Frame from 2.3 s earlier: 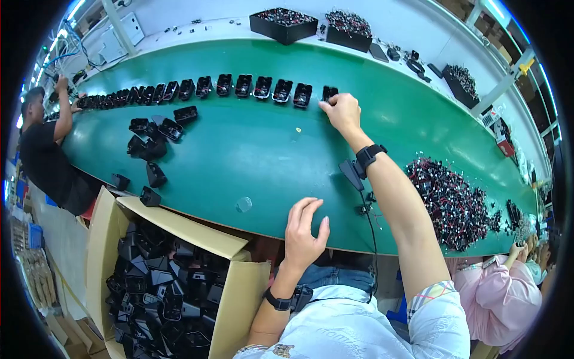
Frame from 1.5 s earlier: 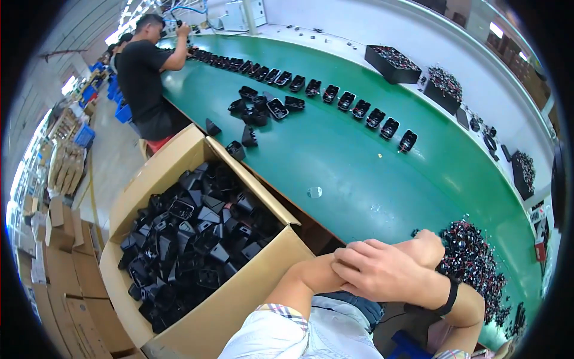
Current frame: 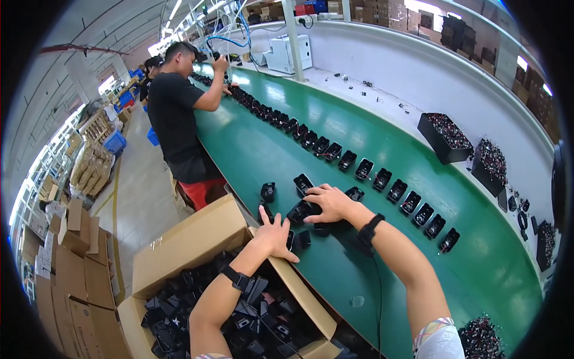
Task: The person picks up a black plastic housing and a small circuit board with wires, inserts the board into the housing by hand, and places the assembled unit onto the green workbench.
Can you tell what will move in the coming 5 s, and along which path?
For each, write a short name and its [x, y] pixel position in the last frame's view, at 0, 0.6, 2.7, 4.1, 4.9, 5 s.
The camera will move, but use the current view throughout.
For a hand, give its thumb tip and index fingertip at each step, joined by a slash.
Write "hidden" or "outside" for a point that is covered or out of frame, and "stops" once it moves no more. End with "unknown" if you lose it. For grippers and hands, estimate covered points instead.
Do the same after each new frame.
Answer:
black plastic housing: [288, 240] hidden [339, 299] [434, 356] outside [423, 357]
black plastic housing: [304, 186] [346, 223] [407, 288] stops
small circuit board with wires: hidden hidden [442, 336] outside outside outside
left hand: [296, 263]/[282, 220] [333, 255]/[342, 234] [326, 311]/[338, 281] outside/[433, 333] outside/[414, 350] [405, 358]/[416, 345]
right hand: [307, 222]/[306, 200] [351, 231]/[352, 207] outside/[445, 347] outside outside outside

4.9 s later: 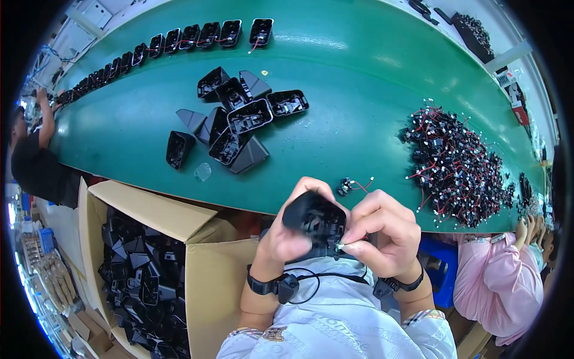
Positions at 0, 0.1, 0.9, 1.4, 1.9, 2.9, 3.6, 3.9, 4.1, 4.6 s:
black plastic housing: [314, 218] [328, 208] [337, 202] [333, 204] [328, 209] [339, 177] [263, 33] [256, 30] stops
black plastic housing: [250, 155] [250, 155] [250, 155] [250, 155] [250, 155] [250, 155] [250, 155] [250, 155] [258, 154] [264, 166]
small circuit board with wires: [335, 248] [331, 250] [325, 218] [321, 216] [316, 222] hidden hidden hidden hidden hidden
left hand: [303, 244]/[328, 195] [300, 221]/[330, 186] [302, 211]/[335, 190] [281, 213]/[331, 187] [291, 227]/[329, 193] [336, 195]/[344, 210] [253, 178]/[248, 180] [261, 172]/[248, 155] [266, 176]/[263, 160] [350, 193]/[346, 167]
right hand: [342, 247]/[350, 239] [337, 249]/[344, 241] [338, 225]/[341, 215] [332, 236]/[334, 217] [330, 233]/[335, 220] [365, 221]/[362, 200] [270, 52]/[275, 40] [317, 97]/[314, 70] [359, 202]/[349, 170] [354, 193]/[355, 173]

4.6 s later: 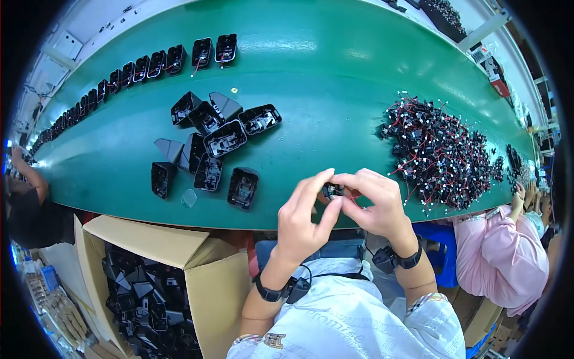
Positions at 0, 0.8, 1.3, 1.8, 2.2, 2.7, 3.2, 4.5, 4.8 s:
black plastic housing: [243, 188] [243, 188] [243, 188] [300, 198] [315, 210] [319, 222] [319, 228] [319, 194] [308, 199]
small circuit board with wires: [333, 190] [315, 221] [323, 229] [312, 213] [317, 221] [321, 235] [315, 240] hidden hidden
left hand: [333, 199]/[325, 174] [304, 210]/[305, 199] [272, 202]/[253, 183] [307, 216]/[300, 177] [320, 226]/[311, 181] [330, 244]/[317, 186] [330, 254]/[316, 194] [335, 208]/[302, 172] [334, 230]/[300, 171]
right hand: [337, 198]/[335, 180] [325, 226]/[320, 213] [325, 231]/[328, 226] [320, 212]/[321, 207] [324, 220]/[331, 217] [331, 235]/[337, 233] [321, 242]/[332, 236] [354, 200]/[324, 196] [327, 217]/[322, 213]

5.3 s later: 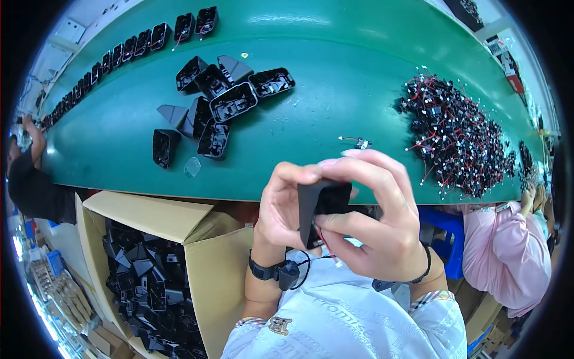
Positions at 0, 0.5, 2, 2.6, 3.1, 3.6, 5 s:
black plastic housing: [321, 209] [345, 212] [307, 182] [312, 196] [309, 189] [301, 187] [197, 22]
left hand: [323, 259]/[311, 178] [324, 266]/[322, 187] [337, 210]/[320, 151] [346, 217]/[335, 153] [341, 208]/[327, 151] [351, 211]/[305, 153] [242, 166]/[211, 160]
right hand: [337, 224]/[338, 216] [337, 229]/[342, 224] [347, 212]/[337, 193] [362, 228]/[346, 208] [356, 212]/[339, 196] [360, 190]/[329, 183] [313, 79]/[311, 54]

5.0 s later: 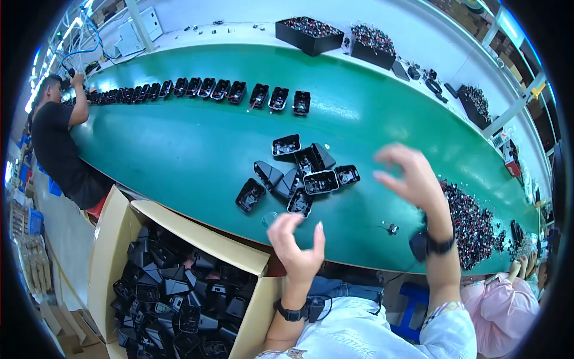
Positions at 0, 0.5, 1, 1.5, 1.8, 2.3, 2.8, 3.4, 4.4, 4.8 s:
black plastic housing: [300, 203] [313, 223] [376, 263] [377, 255] [377, 254] [372, 251] [374, 255] [378, 261] [380, 257] [387, 253]
small circuit board with wires: [393, 229] [393, 229] [397, 261] [390, 262] [390, 261] [378, 262] [393, 257] [380, 265] [376, 263] hidden
left hand: [317, 226]/[300, 215] [320, 233]/[303, 214] [372, 280]/[374, 241] [372, 263]/[371, 229] [370, 265]/[366, 227] [370, 273]/[367, 233] [364, 263]/[368, 233] [367, 263]/[376, 243] [369, 264]/[373, 234] [385, 258]/[380, 234]
right hand: [379, 178]/[380, 160] [389, 238]/[391, 234] [393, 273]/[400, 262] [390, 269]/[397, 266] [386, 268]/[393, 263] [377, 268]/[381, 260] [391, 263]/[397, 259] [383, 274]/[388, 270] [373, 278]/[383, 267] [383, 285]/[392, 266]

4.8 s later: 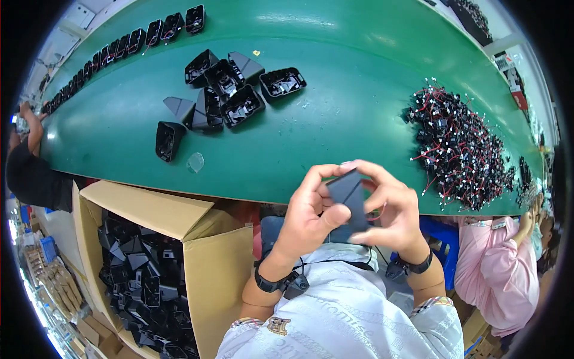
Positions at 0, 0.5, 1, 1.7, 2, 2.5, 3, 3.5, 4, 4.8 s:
black plastic housing: [347, 201] [338, 131] [353, 17] [354, 12] stops
black plastic housing: [242, 106] [242, 106] [242, 106] [242, 106] [251, 115] [329, 157] [343, 173] [358, 170] [350, 176] [353, 202]
small circuit board with wires: hidden hidden hidden hidden [400, 118] [388, 124] [372, 139] [373, 144] [352, 187] [356, 218]
left hand: [345, 209]/[343, 166] [270, 160]/[273, 153] [276, 158]/[278, 156] [255, 125]/[231, 95] [272, 136]/[263, 117] [338, 157]/[323, 127] [340, 197]/[353, 144] [361, 195]/[356, 138] [350, 195]/[354, 140] [368, 230]/[357, 167]
right hand: [350, 244]/[364, 216] [382, 165]/[348, 128] [349, 39]/[357, 28] [424, 111]/[427, 101] [396, 123]/[405, 117] [387, 125]/[391, 119] [378, 142]/[378, 133] [383, 146]/[382, 139] [359, 191]/[362, 186] [368, 218]/[369, 213]

